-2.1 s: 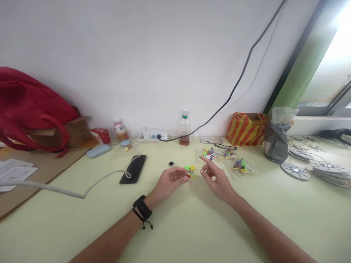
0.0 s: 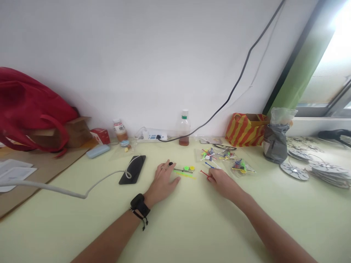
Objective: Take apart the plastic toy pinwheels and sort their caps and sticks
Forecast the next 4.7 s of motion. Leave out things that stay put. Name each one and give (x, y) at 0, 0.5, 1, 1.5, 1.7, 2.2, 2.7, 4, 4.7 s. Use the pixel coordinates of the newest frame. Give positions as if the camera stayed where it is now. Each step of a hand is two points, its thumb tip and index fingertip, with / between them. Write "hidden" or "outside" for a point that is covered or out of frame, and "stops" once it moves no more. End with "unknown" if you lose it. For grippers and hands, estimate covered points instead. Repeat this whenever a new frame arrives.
black round cap: (171, 164) hidden hidden hidden (173, 170) (176, 173) (177, 176) (186, 178) (187, 180)
black pointer stick: (184, 171) (183, 173) (188, 179) (190, 172) (191, 174) (191, 170) (191, 173) (183, 180) (183, 181)
left hand: (178, 178)/(177, 165) (178, 177)/(181, 175) (182, 179)/(185, 180) (174, 172)/(179, 172) (175, 172)/(179, 167) (182, 173)/(180, 171) (183, 177)/(183, 176) (190, 182)/(191, 175) (189, 184)/(190, 180)
right hand: (211, 177)/(212, 182) (205, 176)/(202, 173) (198, 181)/(195, 182) (201, 173)/(200, 177) (200, 175)/(200, 178) (201, 173)/(200, 175) (200, 174)/(200, 176) (192, 178)/(194, 182) (193, 178)/(194, 180)

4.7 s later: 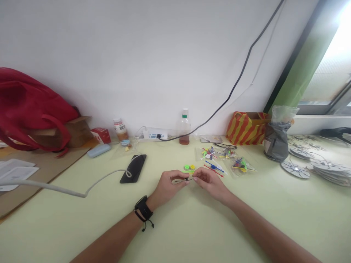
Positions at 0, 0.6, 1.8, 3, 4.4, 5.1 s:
black round cap: (187, 179) (189, 178) (189, 178) (206, 182) hidden hidden
black pointer stick: (184, 180) (187, 183) (190, 182) (203, 179) (213, 172) (213, 172)
green pointer stick: (191, 173) (191, 173) (191, 173) (191, 173) (173, 164) (172, 164)
left hand: (190, 183)/(190, 178) (189, 180)/(192, 177) (189, 182)/(188, 176) (184, 182)/(188, 178) (179, 172)/(183, 169) (179, 176)/(184, 174)
right hand: (193, 177)/(194, 179) (195, 174)/(194, 173) (192, 180)/(192, 183) (209, 181)/(209, 186) (202, 176)/(199, 179) (202, 174)/(195, 171)

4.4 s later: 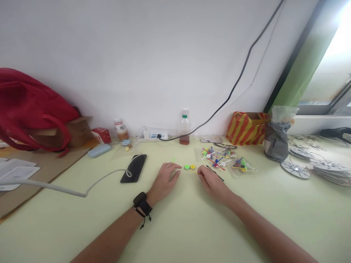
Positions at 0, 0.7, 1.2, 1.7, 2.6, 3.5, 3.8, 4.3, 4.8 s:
yellow round cap: (193, 167) (193, 167) (186, 179) (185, 181) (189, 180) (187, 174) (186, 176) (190, 179) (189, 176)
yellow pointer stick: hidden (194, 171) (199, 181) (195, 175) (191, 179) (186, 176) (184, 178) (190, 179) (191, 181)
left hand: (179, 171)/(183, 169) (180, 176)/(184, 174) (186, 183)/(189, 179) (185, 183)/(187, 181) (195, 186)/(196, 179) (191, 179)/(192, 171) (190, 180)/(190, 174) (191, 182)/(193, 179) (189, 179)/(188, 173)
right hand: (202, 175)/(200, 179) (202, 174)/(195, 170) (198, 181)/(192, 182) (201, 180)/(197, 180) (194, 177)/(195, 182) (193, 175)/(193, 183) (194, 176)/(193, 180) (194, 174)/(196, 179) (199, 175)/(196, 163)

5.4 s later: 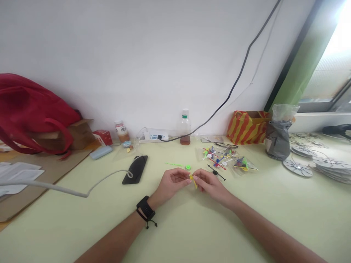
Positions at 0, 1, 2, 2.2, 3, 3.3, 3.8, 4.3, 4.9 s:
yellow round cap: (191, 178) (203, 180) hidden hidden hidden hidden hidden (211, 170) (211, 170)
yellow pointer stick: (194, 181) (200, 179) hidden hidden hidden hidden (210, 171) stops
green round cap: (188, 167) (188, 167) (188, 167) (188, 167) (188, 167) (187, 169) (185, 175) stops
green pointer stick: (175, 164) (176, 169) (176, 167) (177, 167) (178, 168) (178, 169) (180, 172) (183, 174) (185, 174)
left hand: (192, 183)/(191, 177) (173, 170)/(175, 171) (180, 166)/(183, 167) (180, 166)/(184, 165) (176, 169)/(182, 168) (174, 170)/(180, 169) (178, 171)/(180, 172) (184, 174)/(185, 174) (184, 174)/(187, 175)
right hand: (193, 177)/(194, 181) (206, 180)/(206, 184) (203, 175)/(207, 188) (198, 177)/(207, 183) (208, 181)/(197, 176) (206, 181)/(195, 176) (212, 173)/(205, 176) (199, 183)/(190, 176) (199, 180)/(192, 175)

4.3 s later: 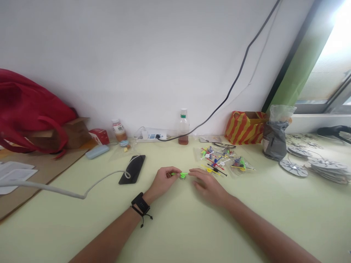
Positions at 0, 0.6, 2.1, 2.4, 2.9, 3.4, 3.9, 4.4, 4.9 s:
red plastic spinner: (213, 165) (213, 165) (213, 165) (213, 165) (214, 166) (214, 167) (211, 172) (207, 171) (192, 179)
blue plastic spinner: (215, 161) (215, 161) (215, 161) (215, 161) (212, 164) (209, 167) (206, 170) (200, 170) (185, 177)
black round cap: (216, 170) (216, 170) (216, 170) (216, 170) hidden hidden hidden (212, 174) (204, 183)
black pointer stick: (217, 170) (217, 170) (217, 170) (217, 170) (217, 170) (214, 169) (212, 174) (210, 175) (203, 184)
yellow round cap: (210, 170) (210, 170) (210, 170) (210, 170) (210, 170) (210, 170) (204, 176) (201, 178) (193, 185)
yellow pointer stick: (209, 170) (209, 170) (209, 170) (209, 170) (209, 170) (209, 170) (200, 174) (199, 179) (189, 186)
green round cap: (183, 176) (184, 176) (185, 177) (185, 177) (185, 177) (185, 177) (184, 177) (191, 182) (183, 185)
green pointer stick: (181, 174) (183, 174) (186, 175) (183, 175) (183, 175) (183, 175) (185, 178) (187, 183) (186, 186)
left hand: (182, 174)/(183, 175) (182, 175)/(185, 175) (185, 182)/(187, 176) (172, 167)/(175, 159) (173, 167)/(177, 162) (178, 171)/(181, 165) (185, 180)/(188, 169) (189, 187)/(191, 183) (176, 174)/(177, 184)
right hand: (196, 184)/(188, 176) (197, 180)/(190, 176) (196, 181)/(191, 172) (194, 175)/(196, 179) (199, 169)/(204, 184) (211, 168)/(212, 158) (208, 172)/(205, 163) (204, 174)/(203, 170) (195, 183)/(191, 178)

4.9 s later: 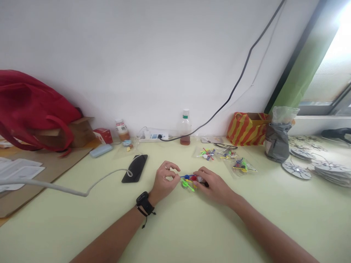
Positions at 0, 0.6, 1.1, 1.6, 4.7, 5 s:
yellow pointer stick: (192, 184) (200, 185) (196, 185) (189, 182) stops
green pointer stick: (188, 186) (188, 184) (187, 183) (184, 184) (180, 183) (180, 183)
empty clear plastic bag: hidden hidden hidden hidden (222, 138) (209, 144)
left hand: (178, 174)/(179, 183) (188, 182)/(197, 174) (190, 184)/(194, 170) (191, 186)/(195, 175) unknown
right hand: (197, 183)/(193, 177) (193, 181)/(189, 179) (191, 186)/(185, 179) (197, 188)/(191, 171) (226, 137)/(227, 140) (220, 143)/(218, 143)

